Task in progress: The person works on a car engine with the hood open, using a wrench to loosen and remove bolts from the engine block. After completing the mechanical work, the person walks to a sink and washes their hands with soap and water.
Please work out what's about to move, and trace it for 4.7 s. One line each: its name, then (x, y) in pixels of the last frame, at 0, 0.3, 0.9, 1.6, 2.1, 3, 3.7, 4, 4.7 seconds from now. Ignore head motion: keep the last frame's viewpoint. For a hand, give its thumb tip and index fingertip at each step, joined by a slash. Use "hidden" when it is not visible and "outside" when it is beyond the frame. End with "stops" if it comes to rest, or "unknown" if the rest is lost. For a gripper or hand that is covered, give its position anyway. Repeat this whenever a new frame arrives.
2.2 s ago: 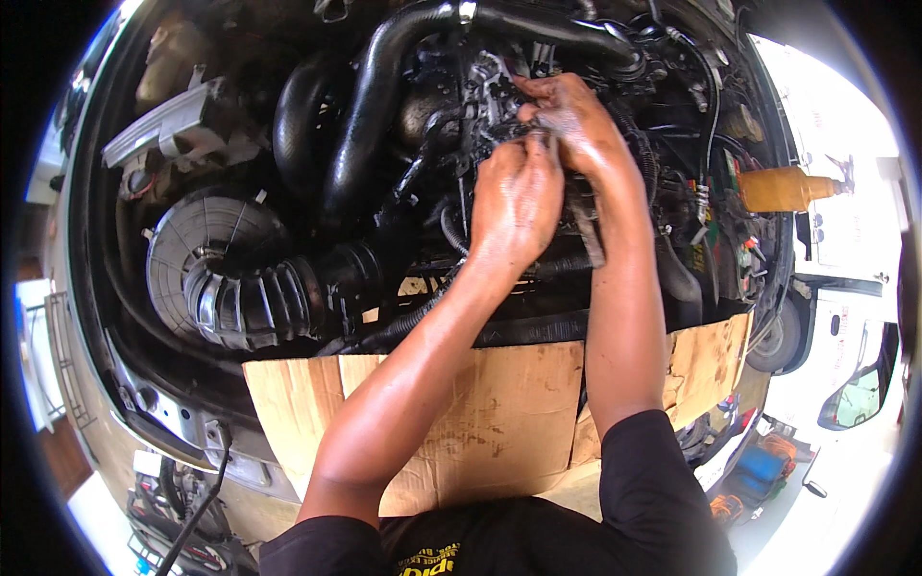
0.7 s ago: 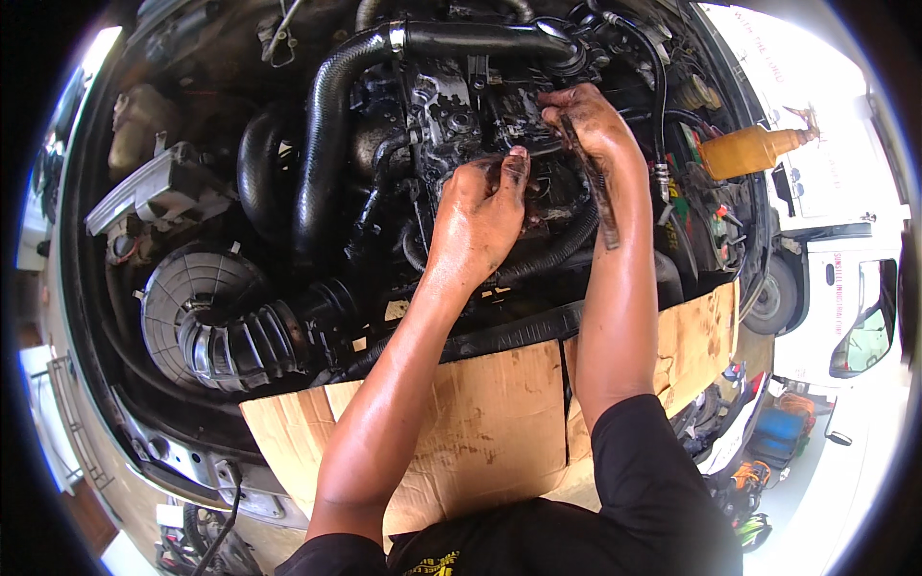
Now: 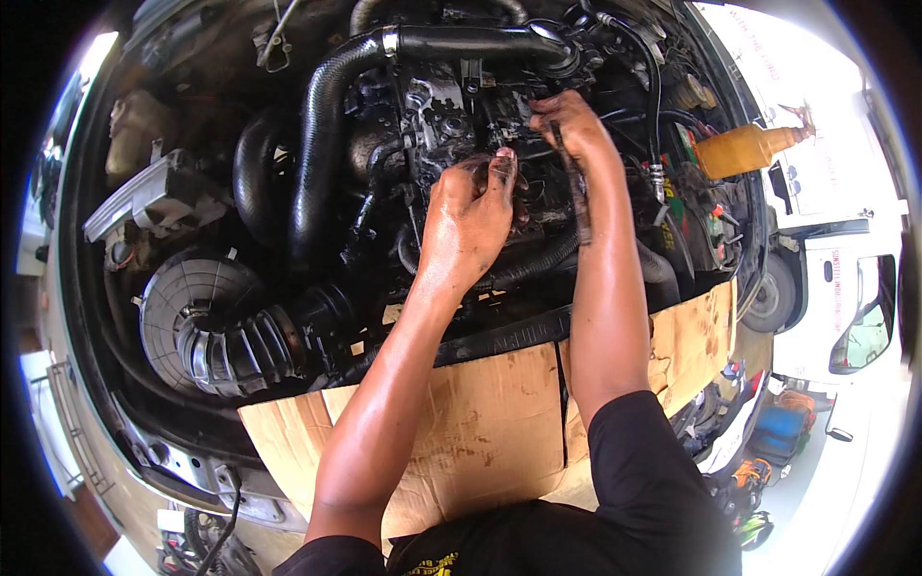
amber spray bottle: (742, 150) (742, 150) (742, 150) (730, 138) (666, 191) (647, 205) (642, 224) (640, 227) (659, 231)
short metal hand tool: (481, 174) (480, 175) (471, 153) (426, 171) (428, 184) (575, 147) hidden hidden (570, 185)
left hand: (505, 151)/(497, 185) (505, 151)/(494, 185) (494, 137)/(487, 154) (448, 164)/(424, 151) (444, 183)/(421, 166) (589, 156)/(559, 129) (610, 140)/(589, 126) (600, 149)/(582, 133) (594, 179)/(564, 157)
right hand: (528, 121)/(529, 114) (531, 122)/(536, 113) (709, 94)/(709, 96) (767, 90)/(759, 78) (640, 101)/(625, 73) (673, 104)/(655, 92) (662, 118)/(647, 105) (657, 117)/(641, 110) (681, 124)/(660, 111)

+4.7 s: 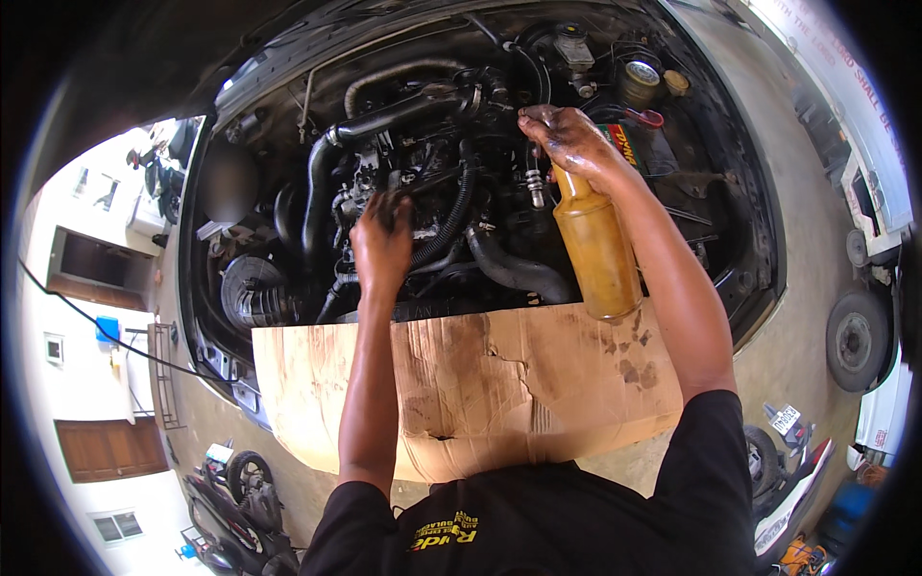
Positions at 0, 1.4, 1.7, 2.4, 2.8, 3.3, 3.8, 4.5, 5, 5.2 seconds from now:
amber spray bottle: (594, 242) (522, 197) (530, 195) (540, 214) (538, 221) (651, 117) (675, 117) (684, 125) stops
short metal hand tool: (389, 209) (339, 251) (342, 247) (344, 246) (339, 245) (334, 238) (573, 191) (623, 223) hidden hidden
left hand: (405, 201)/(392, 190) (344, 248)/(340, 247) (348, 246)/(343, 245) (350, 247)/(344, 246) (343, 248)/(337, 244) (344, 243)/(336, 239) (587, 195)/(585, 184) (638, 229)/(626, 217) (602, 252)/(589, 234) (573, 289)/(575, 275)
right hand: (520, 122)/(523, 117) (423, 132)/(436, 127) (432, 122)/(444, 117) (435, 133)/(446, 129) (423, 148)/(436, 140) (669, 1)/(679, 3) (680, 39)/(698, 15) (775, 271)/(790, 254) (776, 398)/(756, 362) (773, 436)/(756, 402)

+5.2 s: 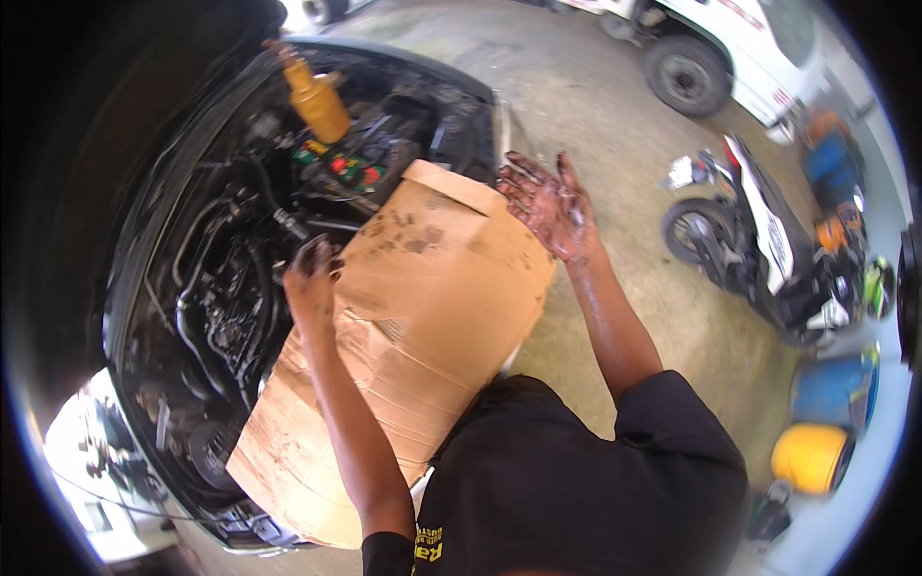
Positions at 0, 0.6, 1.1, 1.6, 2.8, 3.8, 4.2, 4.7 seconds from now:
left hand: (324, 244)/(326, 238) (486, 268)/(486, 257) (659, 201)/(651, 198) (626, 113)/(624, 118) outside (376, 55)/(379, 56) (334, 56)/(337, 56) (281, 36)/(282, 39)
right hand: (565, 156)/(511, 158) (661, 491)/(662, 490) (670, 439)/(670, 441) (711, 266)/(710, 269) (563, 50)/(566, 53) (455, 18)/(457, 19) (371, 4)/(373, 6) (378, 15)/(379, 15)

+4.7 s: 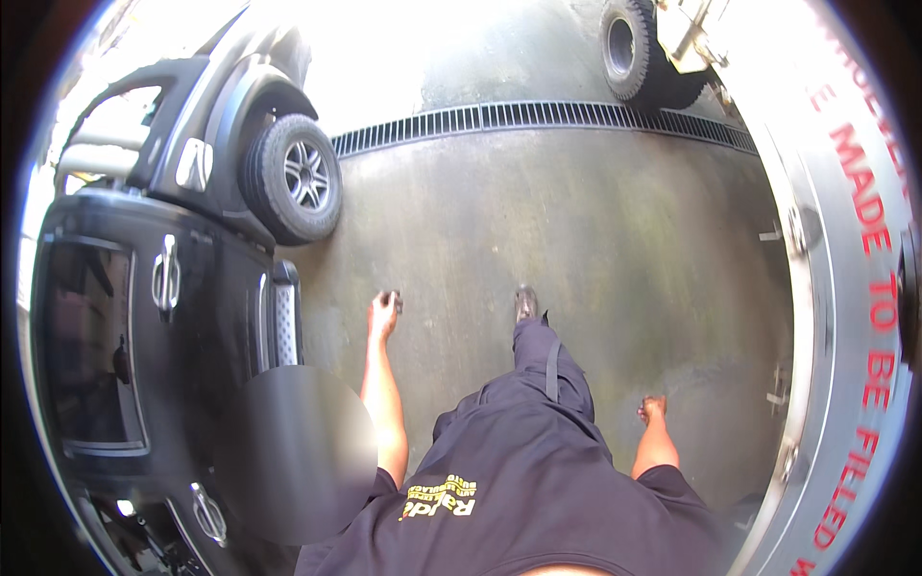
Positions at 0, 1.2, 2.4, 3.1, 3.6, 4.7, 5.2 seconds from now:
left hand: (393, 291)/(396, 293) (394, 73)/(394, 79) outside outside outside outside outside
right hand: (640, 397)/(639, 405) (563, 88)/(563, 91) outside outside outside outside outside

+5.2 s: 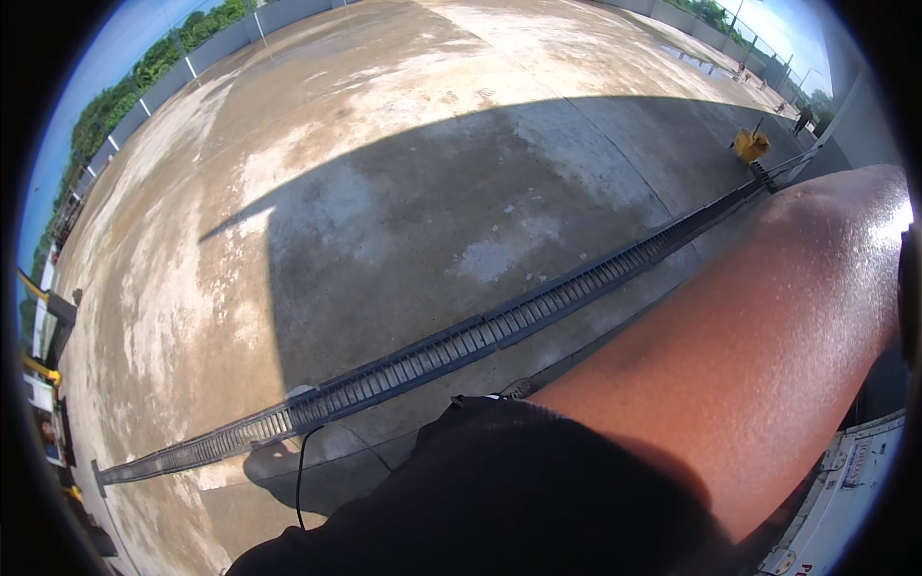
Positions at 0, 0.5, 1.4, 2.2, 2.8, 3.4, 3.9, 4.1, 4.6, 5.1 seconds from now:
left hand: (779, 186)/(768, 168) (788, 182)/(784, 180) (683, 172)/(680, 176) (732, 163)/(730, 166) (766, 145)/(764, 147) (758, 145)/(758, 147) (763, 142)/(763, 144) (770, 143)/(769, 144) (794, 161)/(792, 162) (818, 203)/(817, 205)
right hand: (624, 459)/(621, 463) (602, 496)/(594, 497) (759, 303)/(757, 307) (793, 243)/(792, 244) (793, 230)/(792, 232) (810, 200)/(809, 201) (810, 193)/(810, 194) (814, 197)/(813, 198) (817, 210)/(817, 211) (840, 218)/(841, 221)

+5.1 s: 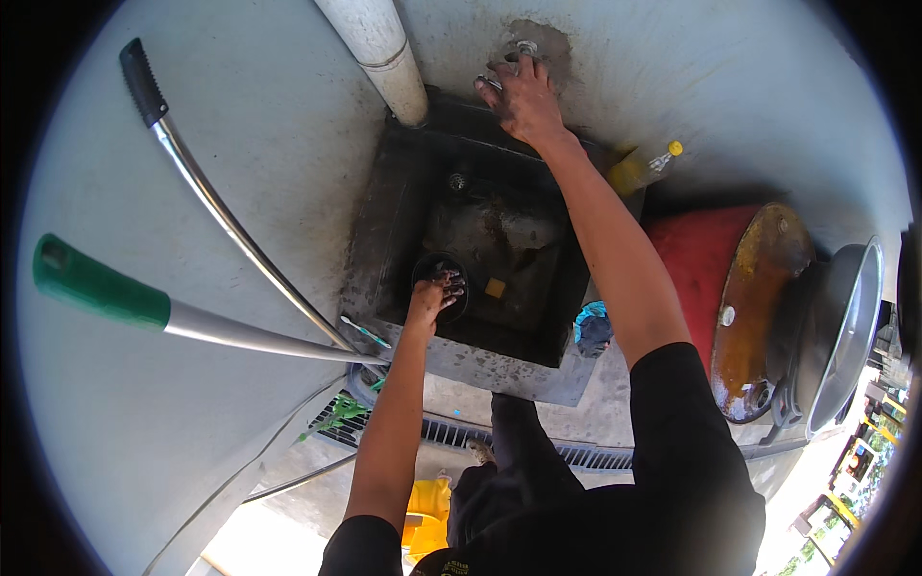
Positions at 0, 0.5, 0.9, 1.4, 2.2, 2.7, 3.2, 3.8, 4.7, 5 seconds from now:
chrome faucet lever: (491, 82) (476, 102) (476, 102) (476, 102) (466, 98) hidden hidden hidden (482, 87) (482, 87)
clear soap bottle with yellow cap: (640, 168) (640, 168) (640, 168) (640, 168) (640, 167) (598, 169) (596, 158) (619, 244) (634, 151) (628, 143)
left hand: (444, 274)/(454, 277) (482, 139)/(498, 138) (488, 130)/(496, 142) (483, 130)/(486, 144) (474, 99)/(468, 96) (454, 158)/(485, 154) (493, 217)/(518, 209) (500, 266)/(518, 251) (505, 233)/(523, 223) (500, 236)/(512, 225)
right hand: (484, 90)/(496, 75) (519, 86)/(513, 81) (496, 136)/(485, 143) (494, 143)/(482, 140) (657, 180)/(626, 170) (629, 163)/(615, 154) (583, 183)/(614, 142) (637, 229)/(659, 176) (639, 151)/(615, 146) (627, 153)/(602, 147)

